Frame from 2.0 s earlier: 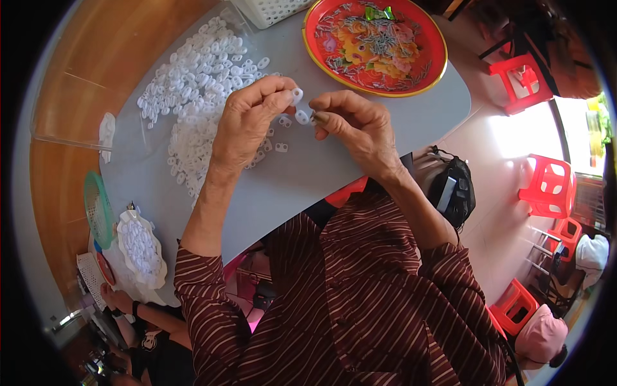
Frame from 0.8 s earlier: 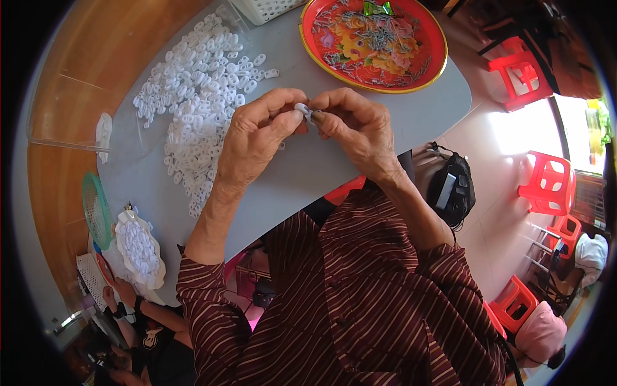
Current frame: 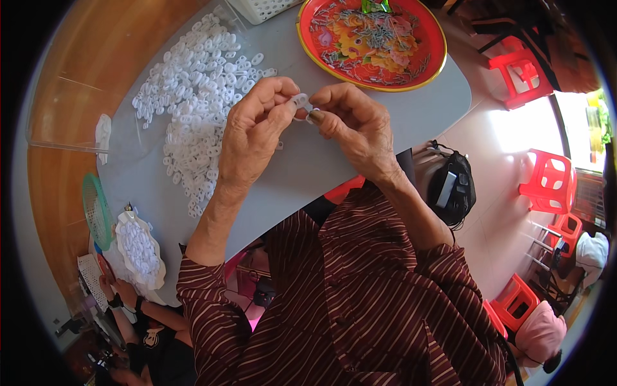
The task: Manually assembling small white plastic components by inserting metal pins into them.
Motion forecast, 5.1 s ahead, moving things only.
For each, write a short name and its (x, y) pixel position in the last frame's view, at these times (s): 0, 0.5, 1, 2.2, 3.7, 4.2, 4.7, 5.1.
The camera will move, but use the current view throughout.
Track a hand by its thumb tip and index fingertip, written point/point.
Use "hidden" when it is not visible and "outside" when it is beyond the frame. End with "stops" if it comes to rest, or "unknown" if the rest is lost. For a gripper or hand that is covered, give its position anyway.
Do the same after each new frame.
white oval plastic cap: (300, 100) (295, 99) (301, 106) (304, 110) (309, 114) (310, 115) (307, 116) (310, 121)
white plastic two-hole insert: (309, 110) (311, 113) (309, 114) (307, 120) stops
left hand: (294, 103)/(297, 91) (291, 98)/(297, 107) (291, 105)/(296, 110) (291, 104)/(289, 115) (296, 110)/(295, 120) (299, 111)/(293, 123) (296, 108)/(293, 118) (298, 113)/(295, 123)
right hand: (318, 117)/(315, 101) (315, 119)/(312, 100) (315, 119)/(312, 99) (305, 132)/(305, 99) (310, 125)/(309, 101) (310, 130)/(307, 109) (303, 133)/(305, 112) (306, 135)/(312, 115)

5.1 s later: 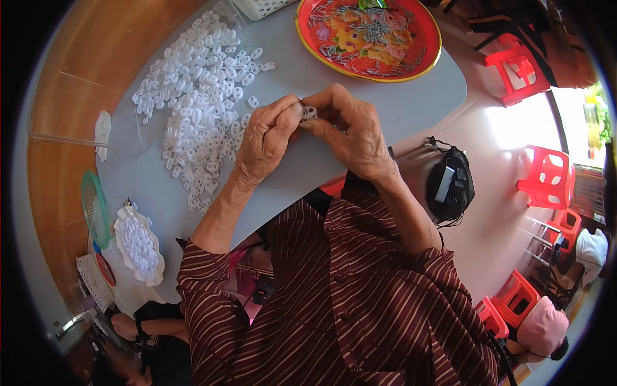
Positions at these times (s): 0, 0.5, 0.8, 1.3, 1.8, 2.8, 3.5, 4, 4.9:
white oval plastic cap: (309, 112) (314, 115) (315, 114) (304, 40) hidden hidden hidden hidden hidden
white plastic two-hole insert: (309, 114) (314, 116) (315, 115) (304, 40) hidden hidden hidden hidden hidden
white plastic two-hole insert: hidden hidden hidden hidden (280, 112) hidden (287, 98) (290, 105) (300, 113)
left hand: (298, 104)/(295, 115) (299, 106)/(301, 121) (300, 107)/(299, 120) (260, 85)/(278, 98) (218, 69)/(243, 76) (237, 81)/(250, 85) (286, 106)/(283, 104) (280, 100)/(289, 100) (292, 111)/(297, 113)
right hand: (306, 125)/(311, 106) (309, 124)/(315, 110) (318, 112)/(315, 104) (314, 34)/(314, 35) (292, 71)/(289, 65) (293, 107)/(287, 105) (301, 101)/(297, 92) (323, 62)/(322, 57) (354, 41)/(351, 37)

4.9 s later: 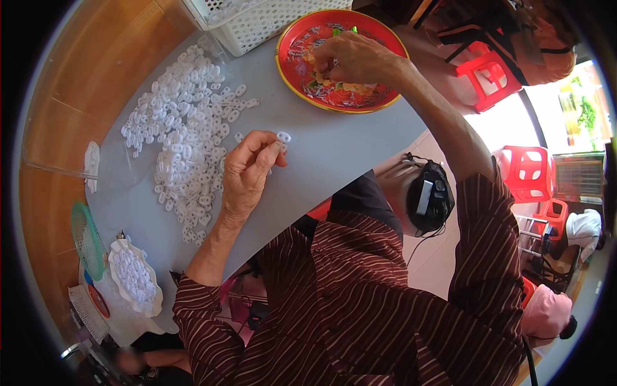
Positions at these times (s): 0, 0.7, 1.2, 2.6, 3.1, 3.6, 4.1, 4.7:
white plastic two-hole insert: (282, 147) (281, 149) (278, 146) (287, 149) (285, 151) (275, 143) (240, 122) (237, 122)
left hand: (276, 145)/(280, 147) (275, 146)/(279, 147) (272, 145)/(276, 145) (278, 147)/(282, 145) (276, 148)/(282, 147) (267, 142)/(275, 141) (229, 122)/(240, 118) (226, 122)/(234, 116)
right hand: (329, 73)/(326, 69) (320, 70)/(320, 66) (315, 71)/(318, 62) (289, 131)/(286, 121) (286, 136)/(284, 138) (287, 132)/(285, 136) (286, 129)/(281, 124) (284, 99)/(278, 96)

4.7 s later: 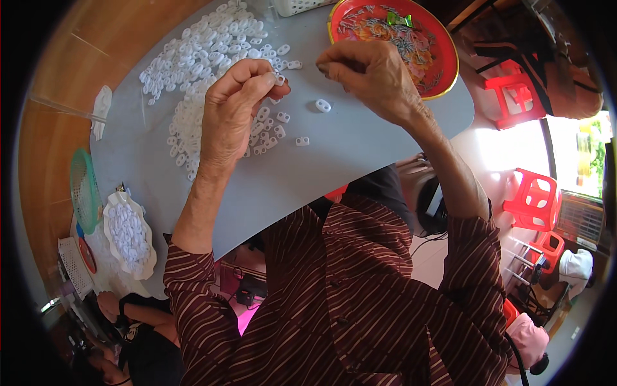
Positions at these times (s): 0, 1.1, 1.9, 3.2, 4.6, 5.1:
white plastic two-hole insert: (279, 79) (307, 112) (299, 109) (283, 97) (306, 114) (307, 113)
left hand: (267, 76)/(276, 73) (299, 110)/(304, 112) (294, 106)/(297, 108) (273, 94)/(280, 93) (299, 110)/(303, 112) (301, 110)/(305, 112)
right hand: (333, 67)/(326, 62) (339, 105)/(341, 100) (330, 103)/(330, 101) (314, 118)/(312, 112) (317, 100)/(312, 95) (318, 102)/(314, 87)

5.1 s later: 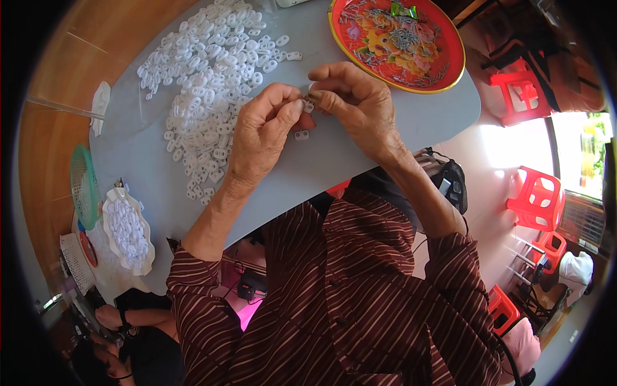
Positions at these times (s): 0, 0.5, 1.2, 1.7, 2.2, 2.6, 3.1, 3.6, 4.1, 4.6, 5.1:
white oval plastic cap: (314, 88) (314, 88) (314, 88) (314, 88) (314, 88) (314, 88) (320, 89) (325, 90) (319, 85) (325, 92) (330, 91)
white plastic two-hole insert: (307, 106) (311, 107) (313, 103) (308, 106) (309, 102) (342, 91) (336, 90) (339, 92) (335, 99) (331, 103) (331, 103)
left hand: (300, 103)/(304, 104) (301, 104)/(304, 105) (303, 106)/(308, 100) (304, 111)/(305, 106) (302, 107)/(305, 104) (289, 85)/(293, 78) (317, 96)/(317, 85) (322, 93)/(323, 85) (314, 79)/(322, 87) (320, 86)/(324, 87) (325, 87)/(316, 100)
right hand: (318, 94)/(314, 79) (318, 97)/(315, 96) (316, 93)/(318, 96) (313, 99)/(316, 97) (316, 98)/(317, 97) (341, 94)/(339, 93) (343, 95)/(340, 92) (344, 93)/(339, 91) (337, 102)/(338, 90) (335, 107)/(338, 84) (337, 103)/(338, 80)

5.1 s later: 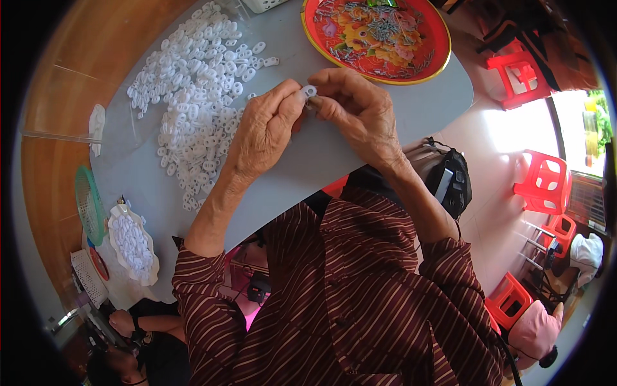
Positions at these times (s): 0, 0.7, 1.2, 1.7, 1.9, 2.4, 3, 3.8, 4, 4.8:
white plastic two-hole insert: hidden hidden hidden hidden hidden hidden (262, 83) (284, 113) stops
left hand: (301, 90)/(296, 103) (294, 101)/(291, 111) (296, 98)/(293, 114) (252, 79)/(268, 87) (214, 63)/(236, 72) (218, 67)/(235, 76) (258, 87)/(259, 89) (274, 113)/(284, 113) stops
right hand: (317, 104)/(316, 81) (307, 117)/(310, 99) (310, 112)/(314, 100) outside outside (267, 96)/(256, 90) (277, 82)/(273, 85) (311, 103)/(296, 90) (355, 35)/(351, 29) (338, 33)/(339, 33)

